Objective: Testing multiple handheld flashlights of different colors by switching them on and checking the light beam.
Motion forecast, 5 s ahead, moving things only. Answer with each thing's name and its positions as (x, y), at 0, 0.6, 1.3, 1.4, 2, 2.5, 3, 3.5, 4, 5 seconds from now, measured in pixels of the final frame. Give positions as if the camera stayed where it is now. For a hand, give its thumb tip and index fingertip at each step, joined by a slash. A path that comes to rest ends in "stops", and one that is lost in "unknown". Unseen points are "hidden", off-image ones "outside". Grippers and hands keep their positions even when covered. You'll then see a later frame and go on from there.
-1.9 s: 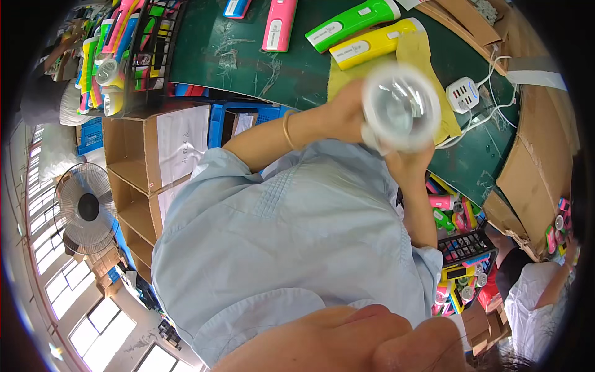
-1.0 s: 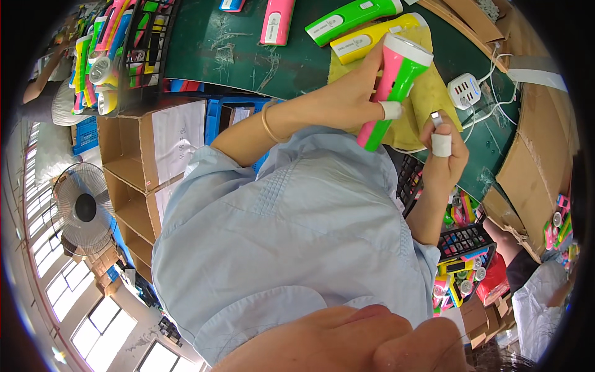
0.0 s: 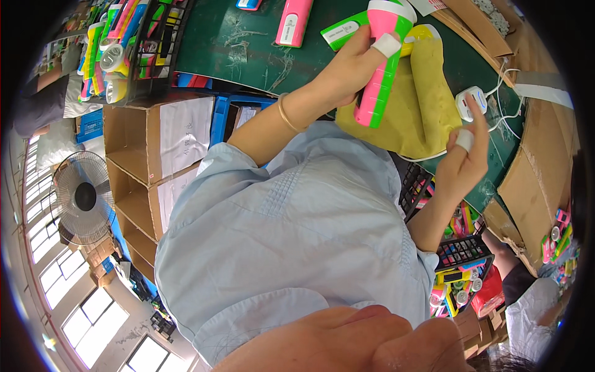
pink and green flashlight: (381, 63) (391, 75) (563, 156) (563, 156) hidden hidden hidden hidden hidden hidden
blue and yellow flashlight: hidden hidden outside outside outside (396, 94) (410, 81) (408, 40) (409, 72) (394, 159)
white USB charging cable: (430, 157) (457, 148) (488, 158) (488, 153) (429, 113) (450, 140) (459, 140) (426, 158) (479, 156) (462, 145)
white multi-port USB charger: (470, 103) (470, 103) (484, 121) (484, 121) (470, 100) stops
left hand: (397, 44)/(394, 43) (387, 26)/(404, 44) outside outside unknown
right hand: (464, 137)/(465, 102) (385, 108)/(414, 88) (522, 158)/(526, 149) (517, 150)/(520, 140) (449, 94)/(416, 77) (379, 120)/(390, 99) (410, 130)/(408, 120) (451, 127)/(444, 114) (427, 106)/(428, 94) (389, 132)/(397, 108)

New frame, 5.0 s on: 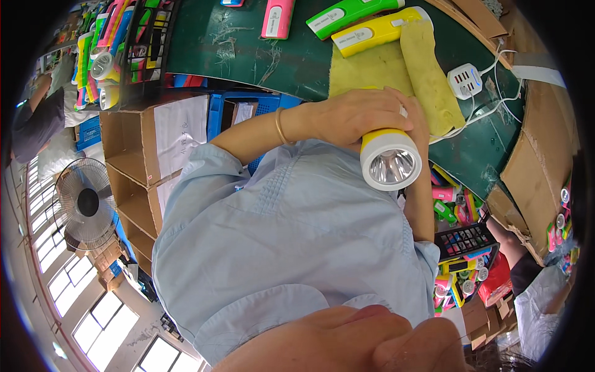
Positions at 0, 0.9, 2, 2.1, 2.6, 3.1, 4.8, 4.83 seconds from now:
blue and yellow flashlight: (388, 147) (398, 88) (400, 78) (399, 81) (402, 87) (396, 74) hidden hidden
white USB charging cable: (460, 130) (471, 129) (469, 140) (468, 142) (461, 124) (451, 115) (466, 126) (467, 127)
left hand: (386, 154)/(413, 127) (402, 119)/(401, 61) (402, 103)/(395, 49) (407, 105)/(399, 51) (414, 36)/(420, 50) outside/(411, 29) outside outside
right hand: (383, 120)/(390, 94) (418, 116)/(418, 125) (413, 89)/(419, 97) (417, 103)/(419, 105) (399, 103)/(393, 87) (397, 95)/(379, 80) (412, 90)/(402, 82) (410, 91)/(400, 84)

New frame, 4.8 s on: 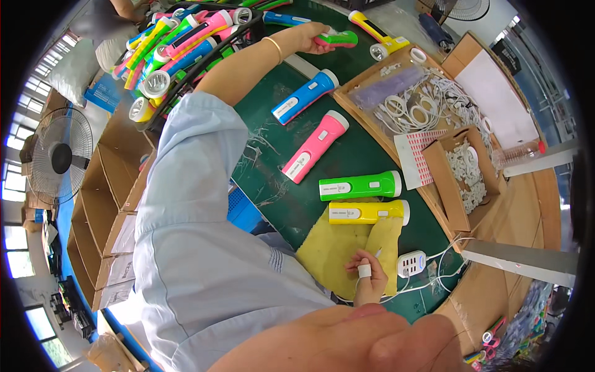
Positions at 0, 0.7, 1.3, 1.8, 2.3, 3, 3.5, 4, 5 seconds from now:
yellow and pink flashlight: (390, 47) (384, 42) (381, 278) (358, 256) (363, 253) (361, 248) (353, 249) (328, 263) (324, 266)
yellow cloth: (346, 248) (346, 248) (346, 248) (346, 248) (346, 248) (346, 248) (346, 248) (357, 260) (354, 255)
left hand: (331, 29)/(333, 37) (382, 51)/(372, 43) (361, 235)/(393, 205) (381, 245)/(385, 239) (387, 230)/(390, 240) (379, 244)/(384, 219) (378, 244)/(382, 230) (348, 252)/(351, 248) (341, 266)/(347, 247)
right hand: (362, 260)/(358, 252) (363, 253)/(355, 247) (345, 293)/(350, 272) (359, 270)/(361, 259) (350, 269)/(353, 262) (375, 281)/(374, 268) (375, 280)/(381, 266) (376, 263)/(386, 257) (363, 253)/(370, 246)

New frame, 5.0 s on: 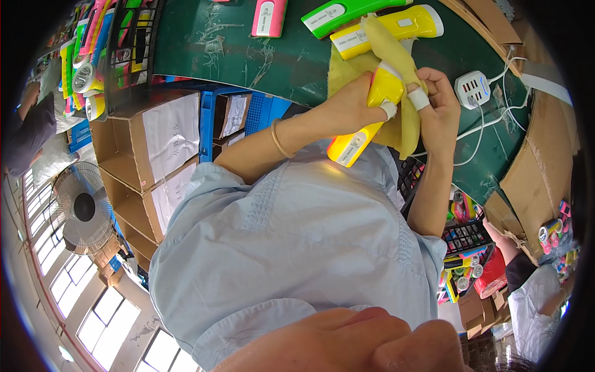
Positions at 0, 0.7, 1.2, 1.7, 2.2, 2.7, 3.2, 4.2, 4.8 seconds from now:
yellow and pink flashlight: (367, 116) (368, 117) (368, 117) (369, 116) (373, 114) (370, 110) (397, 88) (356, 50) (383, 75)
yellow cloth: (398, 88) (402, 88) (401, 86) (401, 85) (412, 89) (421, 101) stops
white USB charging cable: (474, 152) (474, 152) (474, 152) (474, 152) (474, 152) (474, 152) (474, 152) (474, 152) (465, 163)
left hand: (389, 110)/(387, 86) (390, 114)/(384, 88) (390, 114)/(385, 86) (390, 113)/(385, 86) (394, 109)/(391, 87) (395, 97)/(394, 90) (405, 66)/(413, 58) outside/(396, 13) (380, 24)/(413, 50)
right hand: (409, 85)/(414, 74) (409, 88)/(413, 76) (406, 87)/(413, 74) (409, 88)/(414, 74) (428, 90)/(438, 77) (433, 156)/(437, 143) (394, 146)/(407, 133) (438, 177)/(445, 169) (419, 183)/(423, 177)

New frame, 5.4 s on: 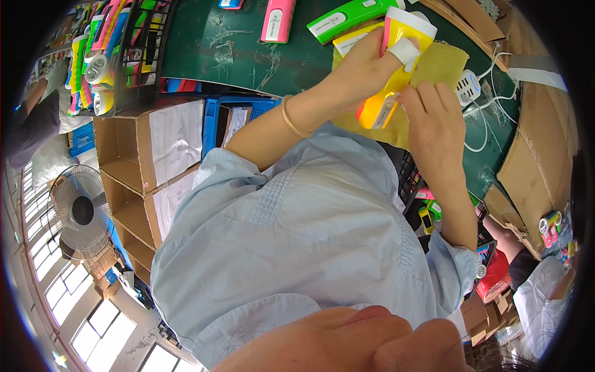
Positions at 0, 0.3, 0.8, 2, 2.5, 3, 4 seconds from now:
yellow and pink flashlight: (395, 70) (399, 56) (496, 128) (390, 73) (403, 78) (405, 62) (405, 68)
white USB charging cable: (482, 147) (464, 136) (466, 124) (462, 132) (472, 124) (475, 140) (460, 122)
left hand: (410, 45)/(413, 45) (368, 2)/(414, 31) (392, 145)/(423, 89) (388, 107)/(391, 77) (406, 102)/(399, 48) (406, 97)/(389, 48) (364, 2)/(399, 28)
right hand: (411, 109)/(407, 100) (381, 150)/(379, 124) (363, 125)/(388, 93) (406, 118)/(401, 119) (424, 102)/(418, 110) (410, 92)/(417, 106) (397, 89)/(384, 76)

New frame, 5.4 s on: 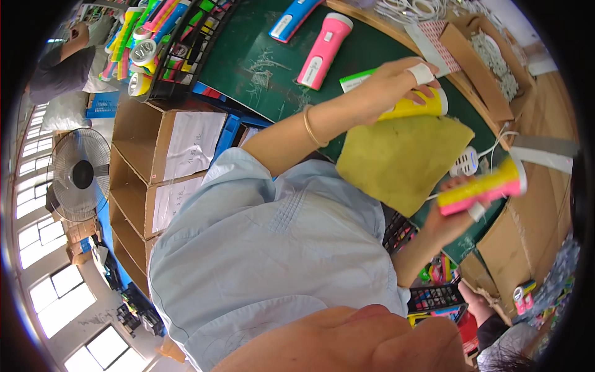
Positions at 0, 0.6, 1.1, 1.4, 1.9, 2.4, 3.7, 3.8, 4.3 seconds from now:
blue and green flashlight: hidden outside (458, 197) (408, 144) (417, 142) (417, 88) (399, 123) (402, 144) (395, 192)
white USB charging cable: (433, 196) (440, 211) (444, 207) (446, 204) (452, 211) (466, 199) (447, 210) (451, 210) (452, 214)
left hand: (425, 66)/(436, 73) outside (420, 102)/(444, 80) (422, 134)/(430, 130) (437, 120)/(442, 128) (430, 90)/(411, 41) (413, 91)/(427, 104) (401, 171)/(424, 148) (387, 205)/(417, 169)
right hand: (482, 202)/(472, 184) (465, 184)/(460, 172) (419, 195)/(430, 167) (391, 179)/(406, 158) (428, 187)/(430, 172) (436, 172)/(437, 164) (366, 205)/(381, 200) (371, 188)/(406, 167) (398, 187)/(406, 170)

